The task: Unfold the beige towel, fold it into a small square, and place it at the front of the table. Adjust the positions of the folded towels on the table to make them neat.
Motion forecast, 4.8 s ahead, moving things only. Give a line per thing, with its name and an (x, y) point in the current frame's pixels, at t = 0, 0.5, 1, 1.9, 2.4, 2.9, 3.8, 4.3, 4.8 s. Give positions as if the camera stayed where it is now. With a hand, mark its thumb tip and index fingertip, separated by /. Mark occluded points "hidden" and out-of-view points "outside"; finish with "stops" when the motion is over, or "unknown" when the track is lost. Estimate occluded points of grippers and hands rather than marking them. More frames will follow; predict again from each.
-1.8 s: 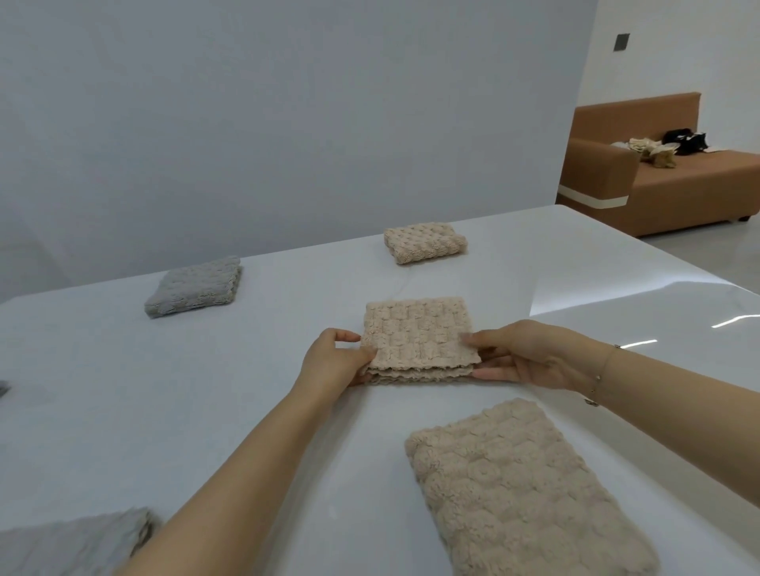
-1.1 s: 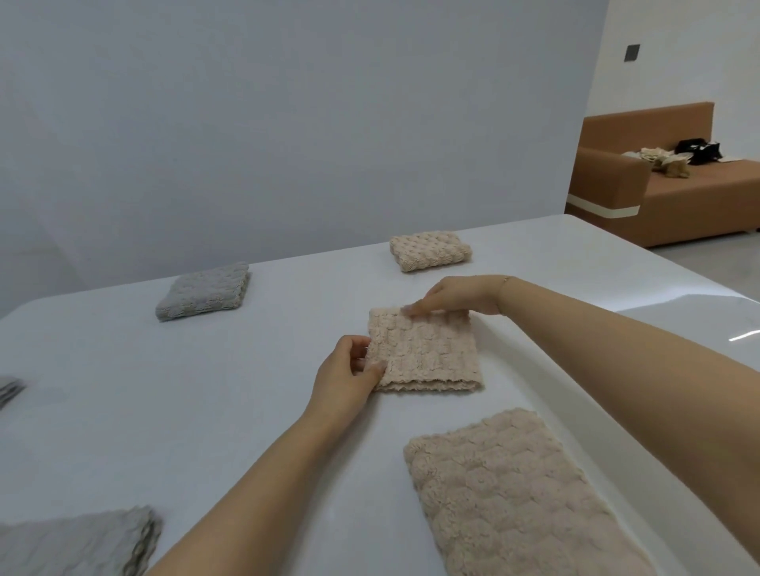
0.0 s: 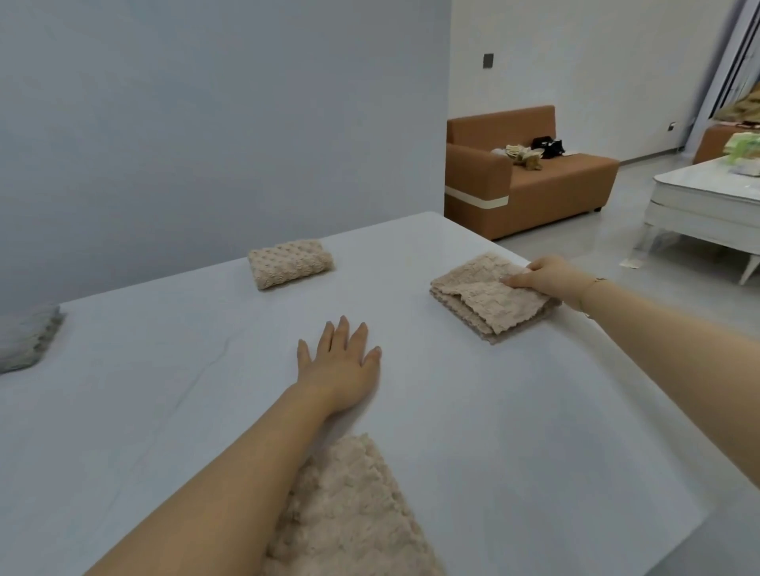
beige folded towel: (490, 296) (480, 294) (453, 294) stops
left hand: (374, 346)/(362, 321) (375, 348)/(361, 323) (228, 406)/(224, 358) outside outside outside outside outside unknown
right hand: (493, 279)/(514, 279) (496, 277)/(507, 268) (319, 399)/(327, 334) outside outside outside outside outside outside

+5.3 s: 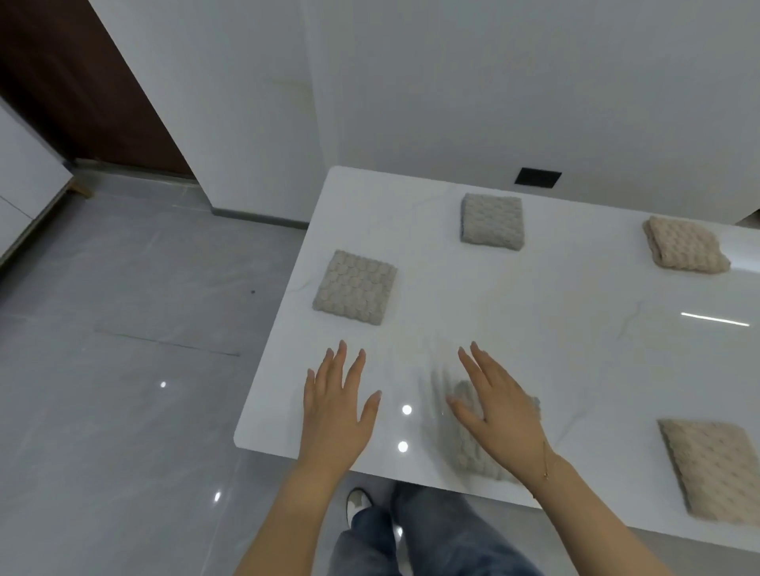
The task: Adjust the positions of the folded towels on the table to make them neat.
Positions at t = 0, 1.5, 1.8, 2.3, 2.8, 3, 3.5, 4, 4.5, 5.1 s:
gray folded towel: (355, 286) (355, 286) (355, 287) (360, 289) (344, 284) (337, 287) (340, 283) (344, 282) stops
left hand: (375, 391)/(359, 347) (295, 274)/(315, 256) (321, 276)/(327, 276) (345, 267)/(337, 281) (362, 256)/(361, 258) (349, 263)/(352, 260) (357, 257)/(365, 250) (376, 252)/(374, 255) (334, 254)/(334, 247) (334, 250)/(338, 242)
right hand: (449, 398)/(462, 348) (326, 313)/(362, 302) (352, 305)/(382, 304) (380, 283)/(395, 295) (337, 286)/(332, 295) (330, 288)/(335, 308) (343, 292)/(350, 309) (367, 293)/(365, 303) (320, 291)/(329, 307) (316, 289)/(322, 297)

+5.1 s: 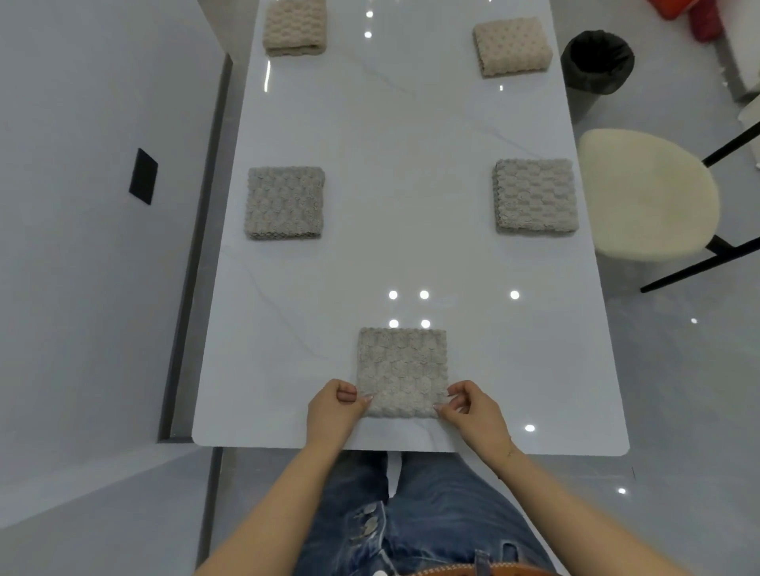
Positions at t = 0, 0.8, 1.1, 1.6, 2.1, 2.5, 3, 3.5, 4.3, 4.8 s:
gray folded towel: (285, 203) (285, 203) (285, 203) (285, 203) (285, 203) (279, 208) (280, 198) (299, 175) (275, 206) (275, 194)
left hand: (371, 398)/(358, 395) (235, 334)/(255, 298) (222, 318)/(247, 282) (222, 224)/(256, 209) (240, 169)/(276, 157) (299, 191)/(329, 191) (298, 183)/(312, 182) (261, 154)/(273, 153) (274, 181)/(295, 175) (290, 167)/(286, 168)
right hand: (435, 407)/(445, 396) (284, 375)/(335, 333) (277, 359)/(327, 323) (252, 281)/(300, 275) (251, 232)/(292, 232) (255, 228)/(291, 237) (266, 207)/(264, 209) (306, 177)/(317, 181) (268, 218)/(294, 235) (294, 211)/(286, 219)

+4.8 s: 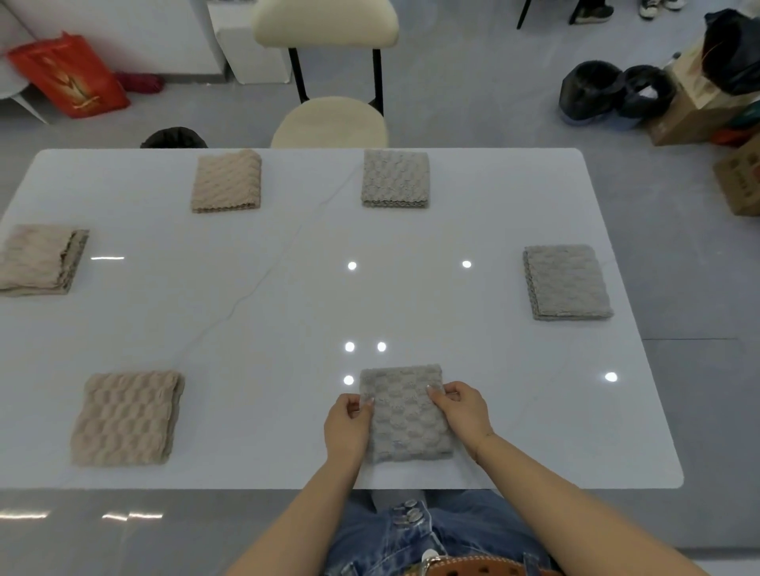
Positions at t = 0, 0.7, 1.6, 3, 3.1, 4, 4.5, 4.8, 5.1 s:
gray folded towel: (405, 412) (404, 412) (402, 413) (361, 415) stops
beige folded towel: (127, 418) (127, 418) (127, 418) (127, 418) (127, 418) (69, 337) (55, 350) (29, 352) (51, 353)
left hand: (369, 397)/(368, 403) (377, 380)/(371, 369) (367, 400)/(361, 395) (75, 396)/(87, 366) (72, 389)/(89, 360) (31, 337)/(60, 331) outside/(35, 347) outside/(29, 344) outside/(7, 347)
right hand: (427, 387)/(433, 398) (428, 385)/(430, 362) (439, 403)/(446, 395) (166, 409)/(196, 384) (145, 419)/(177, 394) (112, 386)/(123, 390) (63, 345)/(102, 333) (25, 348)/(40, 348) (46, 346)/(78, 324)

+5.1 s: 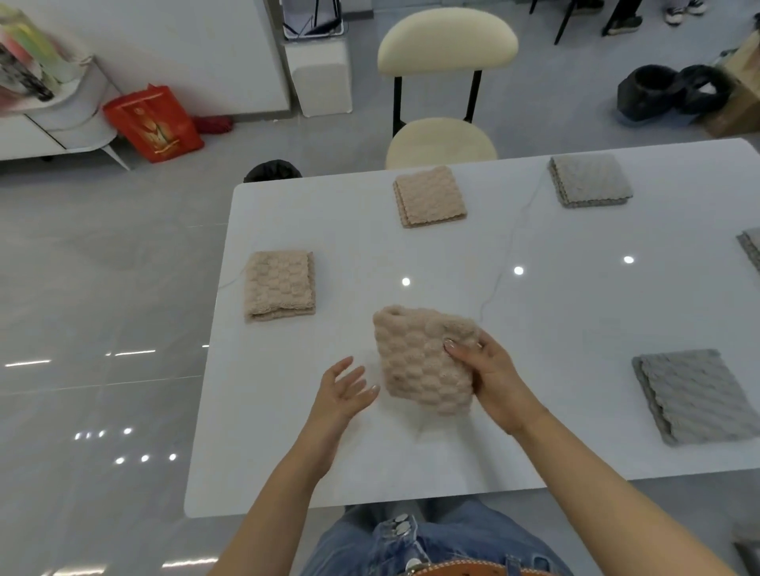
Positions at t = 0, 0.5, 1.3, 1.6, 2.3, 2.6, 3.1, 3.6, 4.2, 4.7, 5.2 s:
beige folded towel: (425, 357) (455, 384) (452, 408) (438, 413) (447, 426) (444, 425) (442, 421) (444, 423) (451, 411) stops
left hand: (383, 389)/(358, 359) (439, 372)/(434, 373) (425, 391)/(420, 385) (419, 409)/(391, 390) (410, 412)/(407, 415) (405, 401)/(403, 412) (433, 429)/(422, 396) (420, 420)/(394, 393) (430, 407)/(411, 388) (395, 394)/(378, 368) (250, 386)/(253, 347)
right hand: (443, 348)/(439, 329) (454, 358)/(453, 341) (486, 384)/(493, 356) (489, 405)/(493, 390) (473, 411)/(487, 420) (472, 403)/(484, 414) (454, 432)/(453, 388) (482, 420)/(488, 391) (479, 408)/(478, 392) (473, 400)/(481, 371) (296, 420)/(330, 387)

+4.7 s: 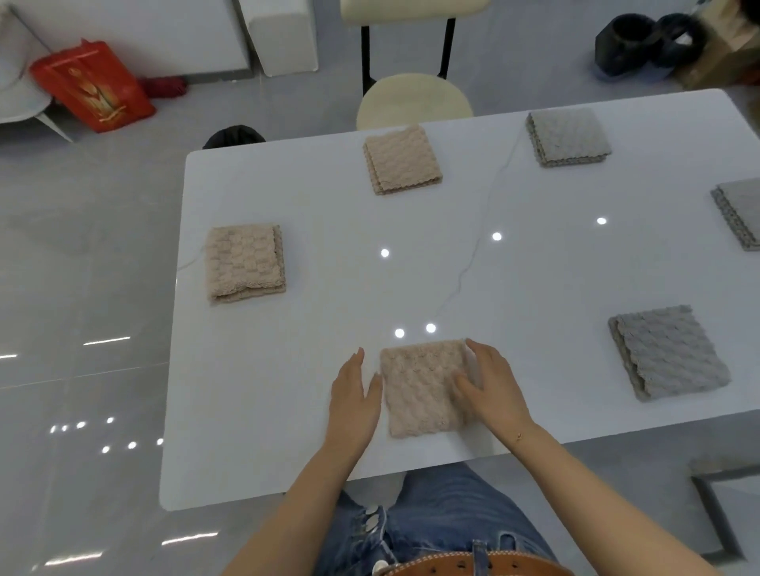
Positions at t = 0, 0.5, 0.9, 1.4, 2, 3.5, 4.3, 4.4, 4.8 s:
beige folded towel: (246, 262) (246, 262) (246, 262) (246, 262) (264, 248) (239, 278) stops
left hand: (376, 373)/(357, 347) (219, 378)/(218, 335) (191, 367)/(195, 325) (207, 305)/(233, 274) (250, 274)/(266, 245) (240, 238)/(253, 230) (233, 232)/(240, 231) (228, 233)/(235, 233) (222, 237)/(240, 243)
right hand: (456, 372)/(463, 342) (271, 410)/(306, 372) (248, 392)/(282, 362) (207, 345)/(250, 339) (215, 312)/(253, 316) (249, 286)/(254, 301) (233, 290)/(246, 298) (232, 286)/(246, 295) (230, 292)/(241, 299)

